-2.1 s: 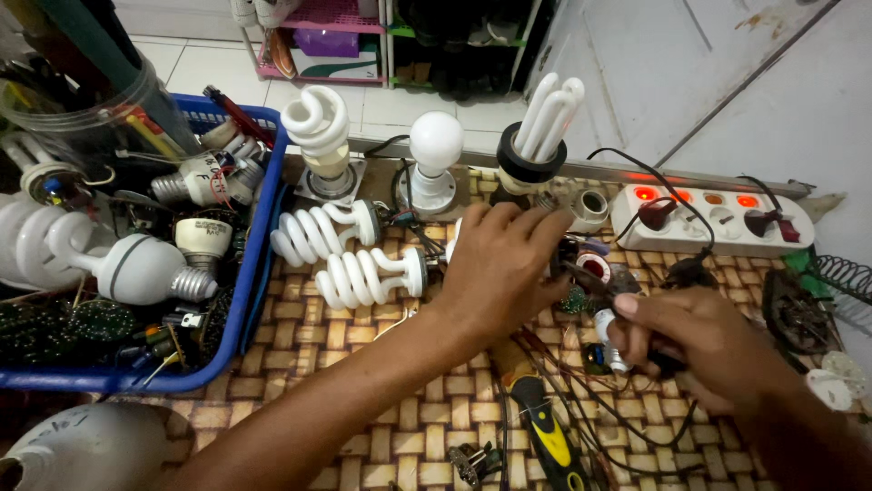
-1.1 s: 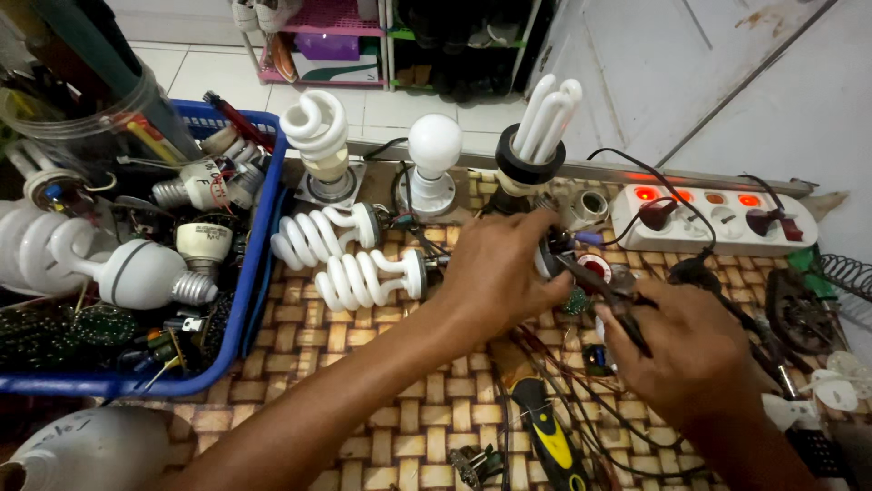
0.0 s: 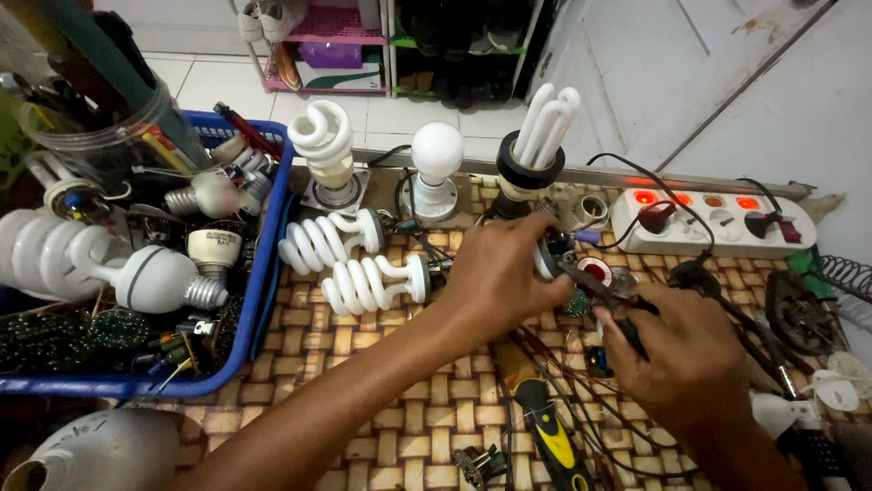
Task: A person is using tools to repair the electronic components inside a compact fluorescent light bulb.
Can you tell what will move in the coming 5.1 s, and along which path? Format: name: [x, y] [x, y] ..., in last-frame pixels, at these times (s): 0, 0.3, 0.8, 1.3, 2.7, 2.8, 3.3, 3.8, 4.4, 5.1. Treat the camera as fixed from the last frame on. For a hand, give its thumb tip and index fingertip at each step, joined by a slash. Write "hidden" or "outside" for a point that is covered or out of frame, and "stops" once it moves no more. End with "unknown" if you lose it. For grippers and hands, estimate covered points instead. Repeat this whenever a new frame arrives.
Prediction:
opened spiral CFL bulb with exposed circuit board: [550, 255] [548, 247] [547, 237] [536, 228] [556, 255] [552, 261] [544, 283] [552, 269] [555, 259] [544, 246]
black-handled pliers: [610, 297] [659, 299] [543, 359] [564, 363] [564, 363] [564, 363] [564, 363] [564, 363] [564, 363] [545, 357]
left hand: [567, 275]/[559, 234] [572, 262]/[555, 212] [576, 265]/[563, 214] [561, 246]/[560, 197] [597, 270]/[577, 204] [580, 268]/[574, 214] [560, 249]/[580, 205] [584, 285]/[581, 239] [584, 278]/[574, 224] [571, 267]/[555, 218]
right hand: [604, 313]/[621, 310] [652, 315]/[655, 308] [540, 380]/[549, 348] [557, 226]/[562, 194] [587, 213]/[599, 190] [586, 216]/[610, 172] [571, 227]/[595, 219] [578, 224]/[600, 220] [591, 215]/[588, 230] [575, 376]/[565, 360]

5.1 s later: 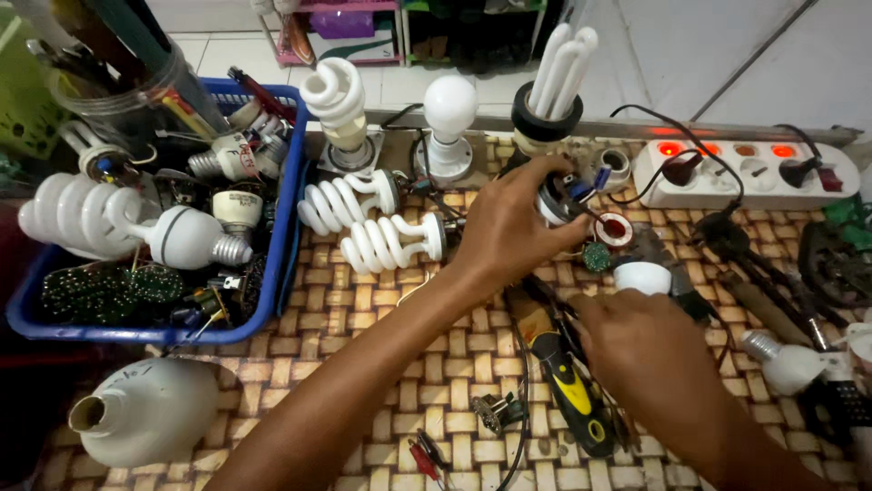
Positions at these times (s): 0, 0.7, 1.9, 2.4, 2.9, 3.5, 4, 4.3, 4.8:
opened spiral CFL bulb with exposed circuit board: [561, 199] [558, 194] [560, 206] [564, 214] [556, 200] [558, 201] [581, 217] [590, 220] [592, 223]
black-handled pliers: [563, 311] [694, 165] [594, 207] [598, 207] [657, 198] [625, 217] [666, 180] [674, 173] [688, 168]
left hand: [589, 219]/[573, 170] [582, 210]/[564, 155] [581, 228]/[564, 174] [569, 229]/[557, 192] [578, 218]/[553, 165] [579, 217]/[557, 165] [605, 236]/[596, 174] [615, 251]/[600, 185] [620, 251]/[623, 182]
right hand: [593, 331]/[584, 315] [711, 183]/[669, 202] [578, 213]/[585, 199] [586, 212]/[591, 207] [651, 224]/[675, 191] [622, 233]/[646, 224] [613, 211]/[639, 185] [628, 203]/[654, 192] [643, 203]/[661, 200]

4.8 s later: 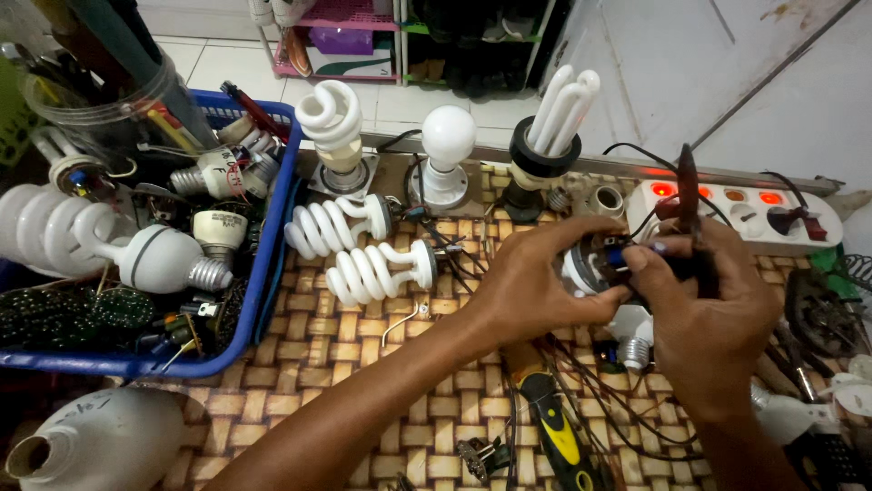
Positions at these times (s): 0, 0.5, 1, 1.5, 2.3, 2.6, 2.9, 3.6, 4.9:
opened spiral CFL bulb with exposed circuit board: [589, 265] [583, 258] [565, 251] [560, 253] [555, 230] [556, 234] [556, 233] [564, 239] [576, 257]
black-handled pliers: [688, 218] [672, 269] [589, 247] [567, 231] [631, 263] [627, 274] [626, 275] [633, 283] [681, 268]
left hand: [616, 295]/[621, 225] [605, 281]/[600, 219] [588, 262]/[583, 220] [574, 275]/[541, 245] [581, 249]/[562, 197] [578, 251]/[564, 195] [578, 248]/[563, 192] [582, 260]/[575, 203] [594, 275]/[585, 220]
right hand: [639, 246]/[657, 244] [639, 257]/[666, 258] [593, 261]/[601, 248] [581, 255]/[586, 235] [628, 288]/[641, 271] [622, 304]/[636, 286] [622, 298]/[633, 286] [629, 300]/[648, 299] [665, 285]/[668, 278]

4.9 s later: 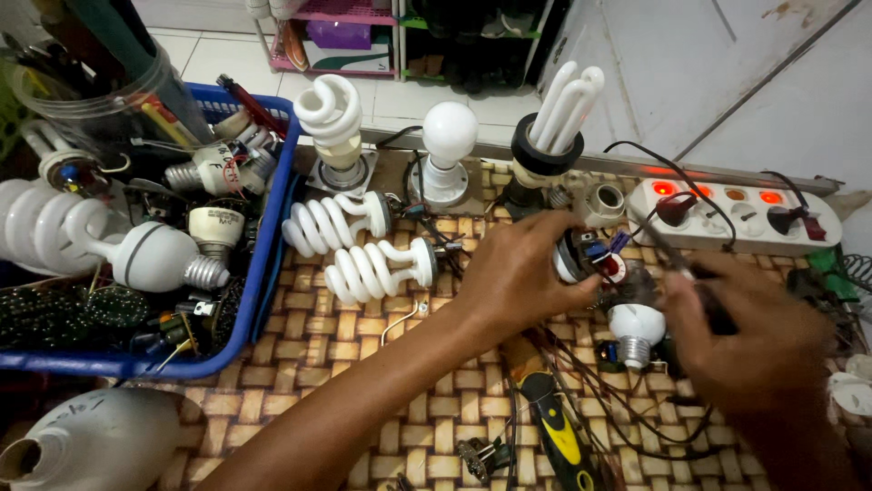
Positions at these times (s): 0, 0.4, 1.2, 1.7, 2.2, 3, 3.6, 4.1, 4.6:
black-handled pliers: [683, 269] [613, 242] [604, 232] [607, 252] [603, 240] [673, 290] [660, 289] stops
left hand: [594, 275]/[586, 219] [593, 286]/[591, 237] [600, 295]/[592, 246] [591, 288]/[591, 241] [598, 289]/[580, 244] [601, 282]/[600, 223] stops
right hand: [666, 285]/[669, 278] [595, 273]/[615, 243] [610, 242]/[613, 231] [603, 273]/[613, 257] [607, 260]/[611, 247] [667, 307]/[686, 300] [662, 302]/[673, 291] [662, 313]/[679, 299] [661, 307]/[703, 321]

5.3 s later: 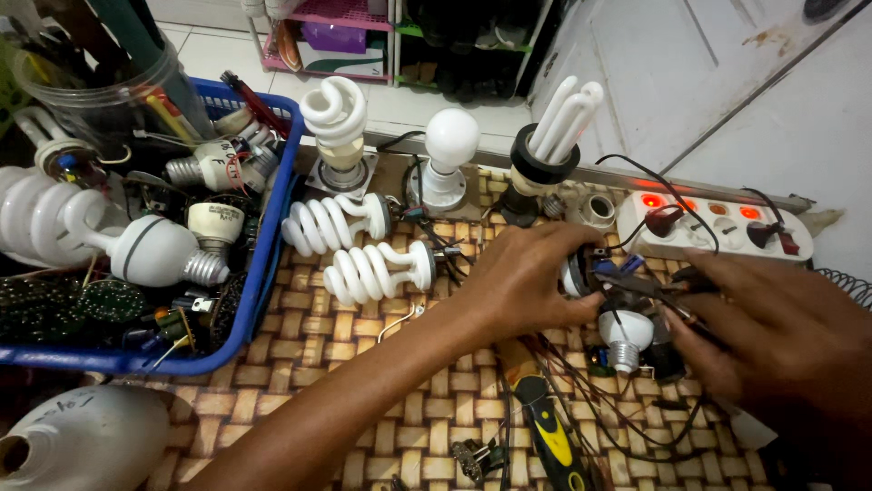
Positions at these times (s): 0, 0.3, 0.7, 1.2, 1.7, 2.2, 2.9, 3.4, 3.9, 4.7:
black-handled pliers: [661, 295] [658, 294] [656, 296] [657, 298] [657, 289] [654, 294] [656, 297] [669, 307] [580, 353] [577, 364]
left hand: [596, 300]/[602, 236] [597, 300]/[603, 239] [595, 304]/[602, 239] [597, 310]/[605, 244] [591, 303]/[601, 248] [589, 314]/[603, 259] [583, 319]/[601, 267] [580, 307]/[596, 261] [585, 292]/[595, 234] [607, 297]/[597, 236]
right hand: [666, 310]/[680, 299] [660, 313]/[675, 302] [655, 318]/[679, 309] [663, 322]/[681, 302] [658, 306]/[689, 306] [656, 314]/[679, 304] [660, 313]/[678, 295] [678, 323]/[693, 317] [596, 361]/[603, 342] [604, 262]/[609, 238]

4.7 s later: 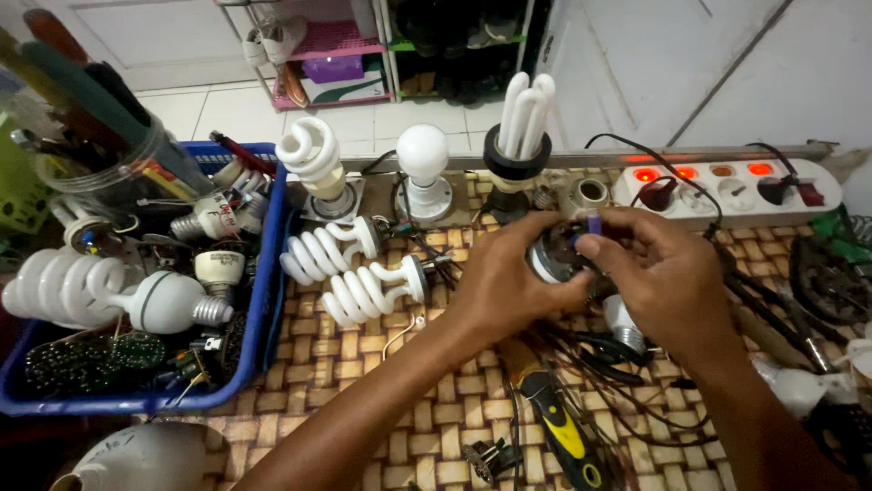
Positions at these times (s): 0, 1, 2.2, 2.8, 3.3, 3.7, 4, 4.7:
opened spiral CFL bulb with exposed circuit board: [560, 252] [549, 246] [540, 237] [540, 240] [543, 243] [546, 244] [541, 243] [539, 239]
wooden-handled metal prying tool: [763, 334] [734, 305] [720, 206] [686, 338] [665, 360] [640, 353] [641, 350] [582, 355]
left hand: [591, 279]/[576, 220] [567, 262]/[547, 202] [566, 251]/[551, 199] [567, 252]/[548, 203] [568, 259]/[548, 206] [565, 265]/[547, 203] [564, 264]/[545, 208] [550, 260]/[539, 213]
right hand: [587, 244]/[591, 219] [719, 300]/[713, 298] [709, 220]/[722, 190] [623, 276]/[617, 272] [619, 319]/[592, 288] [600, 320]/[574, 282] [590, 313]/[572, 281] [566, 311]/[545, 283]

